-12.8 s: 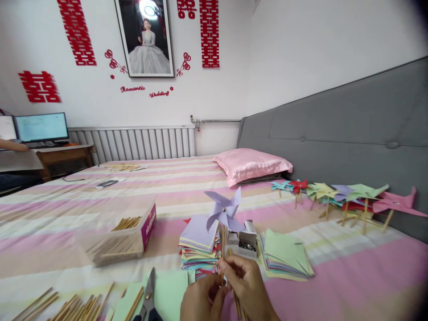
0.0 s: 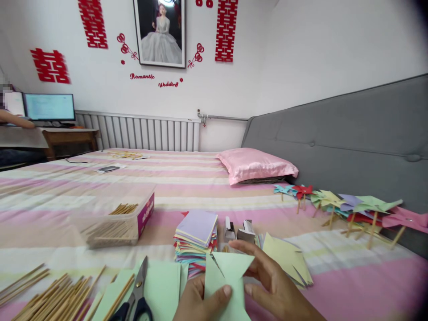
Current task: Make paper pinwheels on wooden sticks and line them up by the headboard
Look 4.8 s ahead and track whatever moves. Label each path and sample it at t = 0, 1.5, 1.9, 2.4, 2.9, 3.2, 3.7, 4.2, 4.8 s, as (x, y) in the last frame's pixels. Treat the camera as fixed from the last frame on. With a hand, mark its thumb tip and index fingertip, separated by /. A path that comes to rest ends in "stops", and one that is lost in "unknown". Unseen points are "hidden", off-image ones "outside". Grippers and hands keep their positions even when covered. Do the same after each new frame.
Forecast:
light green slit paper square: (227, 284) (222, 288) (225, 289) (228, 291) (239, 302) (232, 269) (243, 263) (230, 285) (225, 289)
left hand: (232, 286)/(239, 279) (222, 274)/(227, 266) (221, 271)/(231, 271) (224, 276)/(234, 276) (233, 296)/(241, 314) (208, 257)/(223, 266) (201, 251)/(224, 265) (207, 259)/(217, 248) (219, 270)/(227, 266)
right hand: (246, 282)/(237, 242) (239, 290)/(235, 295) (244, 297)/(241, 309) (250, 277)/(239, 261) (246, 291)/(237, 280) (250, 255)/(243, 253) (256, 252)/(255, 232) (253, 265)/(250, 279) (246, 285)/(240, 297)

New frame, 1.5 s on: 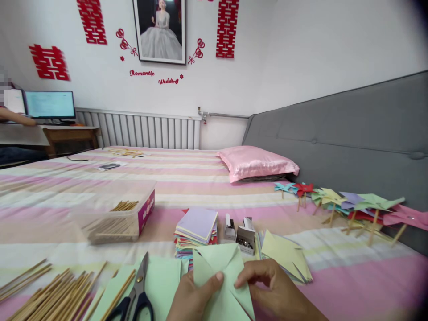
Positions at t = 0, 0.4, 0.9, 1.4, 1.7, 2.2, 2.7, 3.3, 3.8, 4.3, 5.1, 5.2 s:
light green slit paper square: (221, 284) (224, 285) (228, 287) (238, 298) (232, 265) (242, 260) (229, 281) (224, 285) (222, 289) (224, 291) stops
left hand: (222, 271)/(227, 262) (220, 267)/(230, 268) (223, 272)/(233, 272) (233, 292)/(240, 309) (208, 253)/(223, 262) (201, 248)/(223, 262) (206, 255)/(216, 245) (218, 266)/(226, 263) (219, 270)/(227, 274) (225, 275)/(234, 276) (235, 293)/(238, 279) (236, 295)/(239, 281)
right hand: (239, 286)/(234, 291) (243, 293)/(240, 305) (249, 273)/(238, 258) (246, 287)/(237, 277) (249, 251)/(242, 249) (255, 249)/(254, 229) (252, 261)/(249, 276) (245, 281)/(239, 293) (240, 300)/(238, 306) (237, 294)/(237, 302) (241, 293)/(240, 302) (241, 293)/(240, 301)

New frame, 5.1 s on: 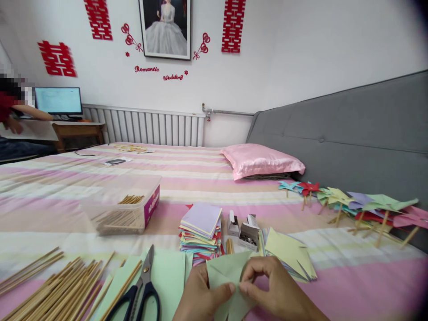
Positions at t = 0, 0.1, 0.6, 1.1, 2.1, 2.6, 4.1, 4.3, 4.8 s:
light green slit paper square: (231, 284) (231, 284) (231, 285) (233, 286) (238, 278) (241, 280) (223, 268) stops
left hand: (240, 285)/(243, 272) (241, 287)/(243, 274) (248, 288)/(246, 272) (248, 289)/(247, 276) (241, 277)/(240, 264) (242, 279)/(240, 278) (225, 261)/(222, 269) (226, 261)/(223, 268) (232, 263)/(229, 273)
right hand: (245, 286)/(244, 294) (245, 286)/(244, 293) (243, 286)/(244, 295) (242, 287)/(243, 298) (244, 271)/(245, 236) (249, 275)/(243, 239) (238, 274)/(238, 284) (238, 270)/(239, 281) (238, 267)/(243, 276)

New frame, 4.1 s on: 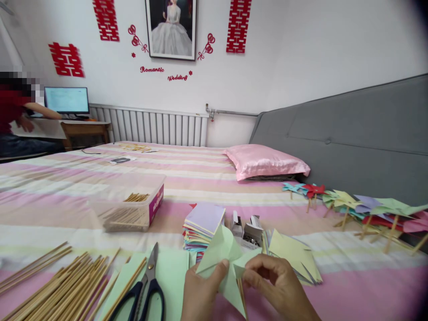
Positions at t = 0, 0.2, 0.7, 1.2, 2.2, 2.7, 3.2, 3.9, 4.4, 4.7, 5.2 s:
light green slit paper square: (228, 267) (228, 267) (231, 267) (232, 268) (234, 269) (236, 265) (247, 271) (245, 283) (243, 282) (240, 277) (225, 267)
left hand: (230, 260)/(226, 268) (231, 260)/(227, 267) (237, 263)/(233, 272) (240, 264)/(239, 271) (247, 268)/(243, 272) (234, 263)/(236, 264) (237, 264)/(244, 272) (250, 284)/(251, 285) (251, 283)/(248, 280) (241, 276)/(242, 273) (225, 258)/(227, 258)
right hand: (243, 274)/(243, 283) (242, 269)/(244, 281) (243, 266)/(248, 276) (242, 267)/(250, 275) (242, 266)/(255, 277) (247, 263)/(251, 236) (256, 259)/(252, 231) (251, 281)/(244, 233) (247, 283)/(242, 232) (250, 274)/(245, 232) (257, 262)/(254, 253)

